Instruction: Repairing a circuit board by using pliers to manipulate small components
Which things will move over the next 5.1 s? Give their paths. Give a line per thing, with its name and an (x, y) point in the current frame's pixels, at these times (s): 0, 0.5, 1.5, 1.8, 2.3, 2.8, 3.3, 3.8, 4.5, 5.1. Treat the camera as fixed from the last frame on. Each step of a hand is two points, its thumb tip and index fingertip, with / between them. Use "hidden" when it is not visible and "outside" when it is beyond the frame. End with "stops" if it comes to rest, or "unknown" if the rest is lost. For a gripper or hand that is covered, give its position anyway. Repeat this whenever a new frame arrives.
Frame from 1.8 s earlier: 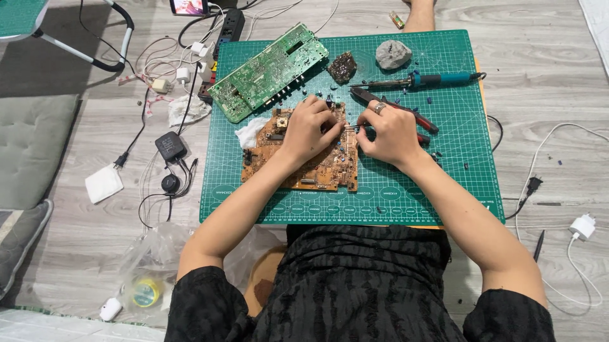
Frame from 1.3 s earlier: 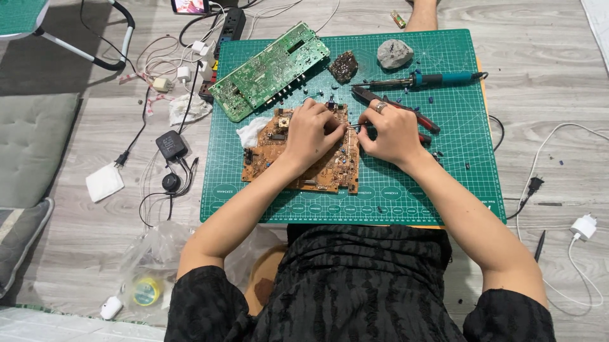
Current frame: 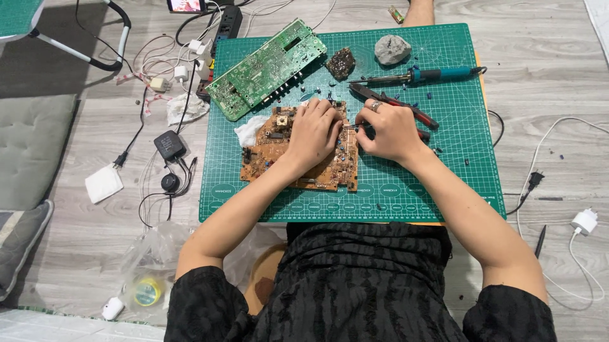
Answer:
left hand: (341, 119)/(338, 121) (339, 120)/(340, 121) (311, 107)/(320, 111) (313, 105)/(323, 111) (309, 103)/(323, 95) (303, 96)/(320, 96) (321, 115)/(317, 115) (322, 109)/(324, 107) (336, 124)/(334, 121) (337, 124)/(334, 123)

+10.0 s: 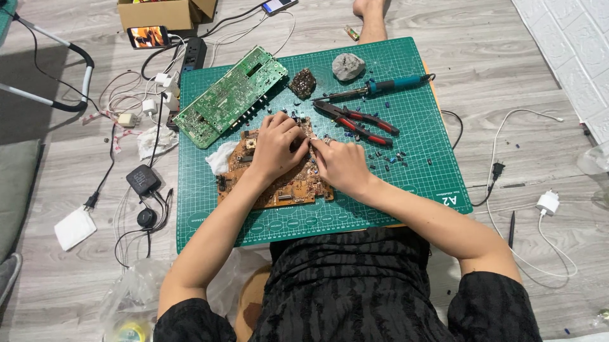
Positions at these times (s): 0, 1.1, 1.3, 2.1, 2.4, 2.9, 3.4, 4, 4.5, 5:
left hand: (306, 138)/(301, 139) (306, 135)/(303, 136) (306, 137)/(302, 136) (305, 138)/(303, 138) (305, 138)/(303, 137) (304, 137)/(302, 136) (307, 138)/(305, 137) (309, 140)/(309, 140) (314, 153)/(310, 140) (314, 153)/(311, 141)
right hand: (319, 148)/(314, 144) (322, 148)/(323, 142) (318, 147)/(317, 142) (321, 143)/(318, 143) (320, 140)/(318, 140) (321, 143)/(320, 141) (321, 139)/(316, 142) (327, 136)/(320, 143) (327, 133)/(321, 143) (321, 130)/(325, 139)

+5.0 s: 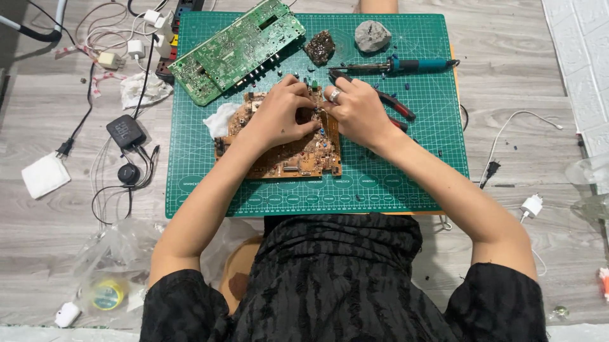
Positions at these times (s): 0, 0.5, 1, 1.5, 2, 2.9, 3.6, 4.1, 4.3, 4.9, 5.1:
metal tweezers: (324, 105) (323, 103) (326, 99) (331, 95) (328, 98) (329, 96) (336, 94) (337, 104) stops
left hand: (316, 122)/(313, 109) (317, 104)/(314, 101) (320, 95)/(320, 99) (316, 91)/(316, 94) (313, 92)/(315, 96) (318, 95)/(320, 96) (312, 91)/(318, 92) (308, 96)/(314, 98) (309, 100)/(313, 96) (312, 101)/(313, 100) (312, 101)/(312, 102)
right hand: (327, 97)/(330, 109) (331, 98)/(327, 104) (342, 98)/(328, 99) (347, 96)/(336, 94) (342, 99)/(331, 96) (335, 94)/(332, 94) (340, 91)/(338, 91) (340, 105)/(341, 100) stops

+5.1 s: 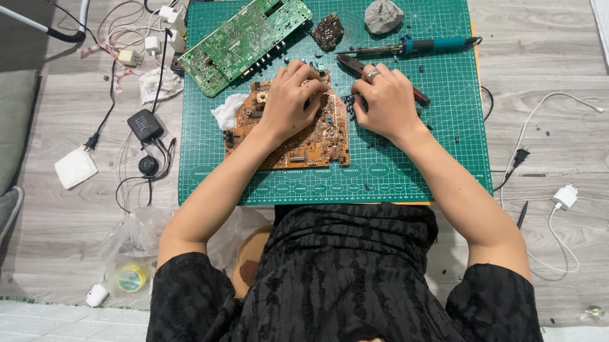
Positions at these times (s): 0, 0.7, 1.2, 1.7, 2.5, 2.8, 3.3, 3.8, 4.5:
right hand: (358, 94)/(358, 92) (358, 89)/(356, 89) (361, 84)/(359, 86) (362, 81)/(360, 83) (362, 79)/(360, 82) (362, 83)/(361, 84) (358, 88)/(359, 88) (360, 92)/(360, 89) (361, 85)/(360, 84)

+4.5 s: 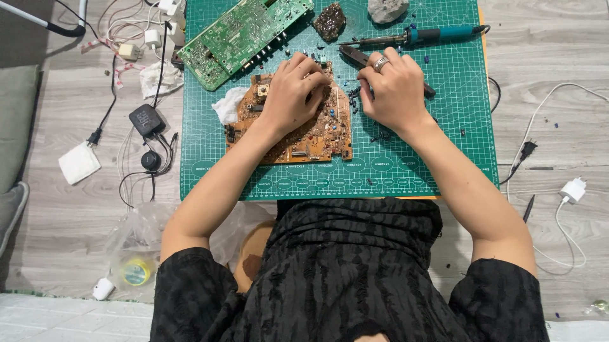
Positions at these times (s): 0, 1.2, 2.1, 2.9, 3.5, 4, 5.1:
metal tweezers: (359, 81) (348, 81) (343, 85) stops
left hand: (325, 85)/(327, 85) (330, 87)/(331, 73) (333, 88)/(333, 86) (335, 85)/(337, 80) (334, 83)/(337, 77) (335, 86)/(333, 76) (341, 90)/(329, 84)
right hand: (364, 76)/(363, 75) (355, 79)/(352, 79) (349, 82)/(346, 83) (347, 82)/(347, 82) (350, 82)/(347, 80) (352, 83)/(350, 80) (351, 88)/(346, 82)

